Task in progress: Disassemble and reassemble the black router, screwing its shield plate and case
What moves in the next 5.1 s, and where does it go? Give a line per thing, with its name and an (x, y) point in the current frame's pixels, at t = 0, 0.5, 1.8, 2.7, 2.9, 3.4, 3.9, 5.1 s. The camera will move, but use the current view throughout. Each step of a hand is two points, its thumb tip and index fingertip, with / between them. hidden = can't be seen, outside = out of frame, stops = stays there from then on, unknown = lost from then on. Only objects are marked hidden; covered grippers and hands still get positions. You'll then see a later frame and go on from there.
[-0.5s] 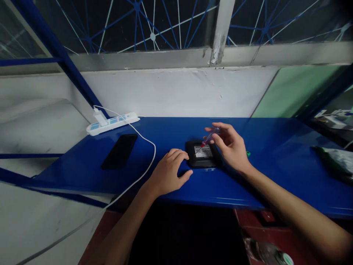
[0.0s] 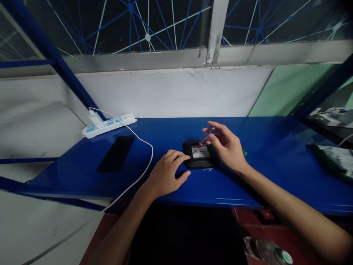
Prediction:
small screwdriver with clear and red handle: (202, 143) (202, 143) (202, 143) (202, 143) (202, 142) (248, 140) (251, 150) (251, 140)
screwdriver with green and black handle: (244, 152) (244, 152) (244, 152) (244, 152) (244, 152) (244, 152) (244, 152) (233, 128)
right hand: (210, 136)/(208, 123) (207, 138)/(207, 127) (208, 136)/(210, 130) (211, 135)/(209, 124) (208, 136)/(208, 122) (239, 122)/(239, 118) (237, 132)/(244, 128) (238, 116)/(240, 112)

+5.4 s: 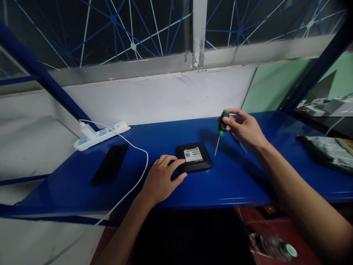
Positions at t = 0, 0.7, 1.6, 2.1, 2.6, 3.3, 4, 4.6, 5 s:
screwdriver with green and black handle: (221, 130) (218, 133) (236, 146) (240, 166) (233, 163) (232, 162) (232, 162) (234, 159) (234, 157)
left hand: (183, 173)/(184, 162) (183, 173)/(184, 162) (190, 172)/(182, 155) (189, 173)/(181, 152) (190, 173)/(182, 148) stops
right hand: (222, 118)/(223, 113) (218, 125)/(220, 115) (242, 145)/(258, 134) (251, 175)/(250, 164) (243, 170)/(237, 162) (243, 169)/(234, 161) (244, 171)/(239, 164) (246, 165)/(237, 158) (246, 160)/(233, 156)

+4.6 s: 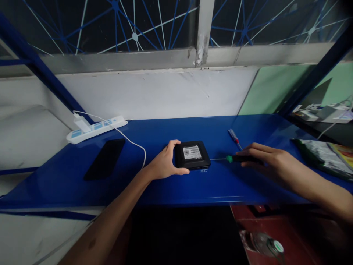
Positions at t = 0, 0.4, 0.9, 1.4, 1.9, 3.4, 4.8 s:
screwdriver with green and black handle: (233, 158) (232, 157) (231, 155) (249, 150) (225, 140) (233, 144) (233, 144)
left hand: (189, 172)/(181, 143) (189, 172)/(181, 143) (188, 172)/(181, 143) (188, 172)/(182, 142) (189, 172)/(181, 142) (189, 176)/(184, 143) (188, 178)/(176, 135)
right hand: (244, 165)/(236, 157) (246, 160)/(232, 156) (244, 159)/(231, 154) (255, 156)/(258, 153) (227, 144)/(230, 139) (193, 135)/(202, 149) (204, 169)/(197, 134)

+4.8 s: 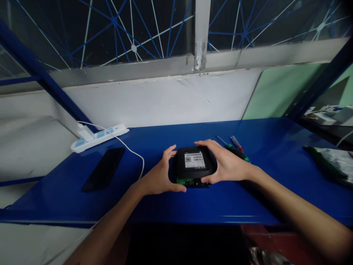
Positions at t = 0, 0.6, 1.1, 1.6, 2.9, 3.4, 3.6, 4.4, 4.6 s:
black router cover with white label and shield plate: (194, 162) (200, 152) (200, 154) (202, 151) (199, 139) (198, 139) (198, 139) (191, 144) (177, 132)
black router base with green circuit board: (191, 182) (160, 168) stops
left hand: (186, 191)/(174, 144) (151, 187)/(153, 151) (197, 177)/(197, 143) (199, 172)/(206, 134) (202, 154)/(198, 124) (198, 151)/(193, 126) (197, 150)/(192, 128) (190, 162)/(187, 125) (178, 146)/(166, 118)
right hand: (203, 182)/(195, 143) (206, 170)/(202, 135) (206, 173)/(200, 136) (205, 173)/(205, 125) (198, 160)/(211, 124) (198, 156)/(211, 124) (200, 154)/(211, 122) (209, 144)/(212, 117) (226, 128)/(230, 125)

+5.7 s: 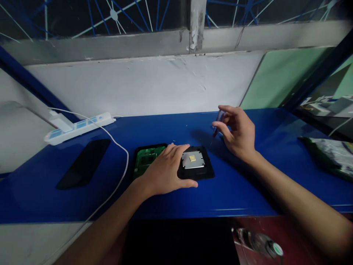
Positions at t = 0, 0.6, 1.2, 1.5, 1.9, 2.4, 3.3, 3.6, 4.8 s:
small screwdriver with clear and red handle: (216, 130) (209, 136) (208, 138) (207, 138) (206, 139) (204, 138) (205, 142) stops
left hand: (197, 187)/(191, 146) (199, 190)/(193, 151) (200, 191)/(193, 151) (199, 190)/(194, 156) stops
right hand: (213, 123)/(219, 108) (206, 130)/(212, 116) (208, 129)/(213, 122) (204, 129)/(211, 121) (205, 128)/(210, 120) (208, 127)/(206, 121) (202, 133)/(205, 122) (210, 127)/(208, 118) (204, 132)/(205, 119)

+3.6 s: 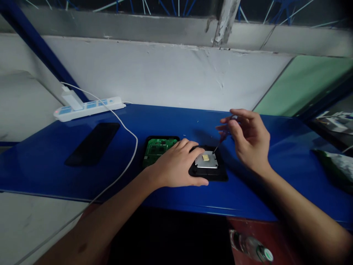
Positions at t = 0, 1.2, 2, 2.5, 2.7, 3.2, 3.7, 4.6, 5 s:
right hand: (232, 124)/(231, 114) (223, 128)/(227, 115) (236, 123)/(232, 112) (225, 127)/(228, 115) (233, 125)/(234, 108) (233, 125)/(231, 113) (226, 128)/(227, 117) (242, 123)/(237, 112) (240, 124)/(236, 114)

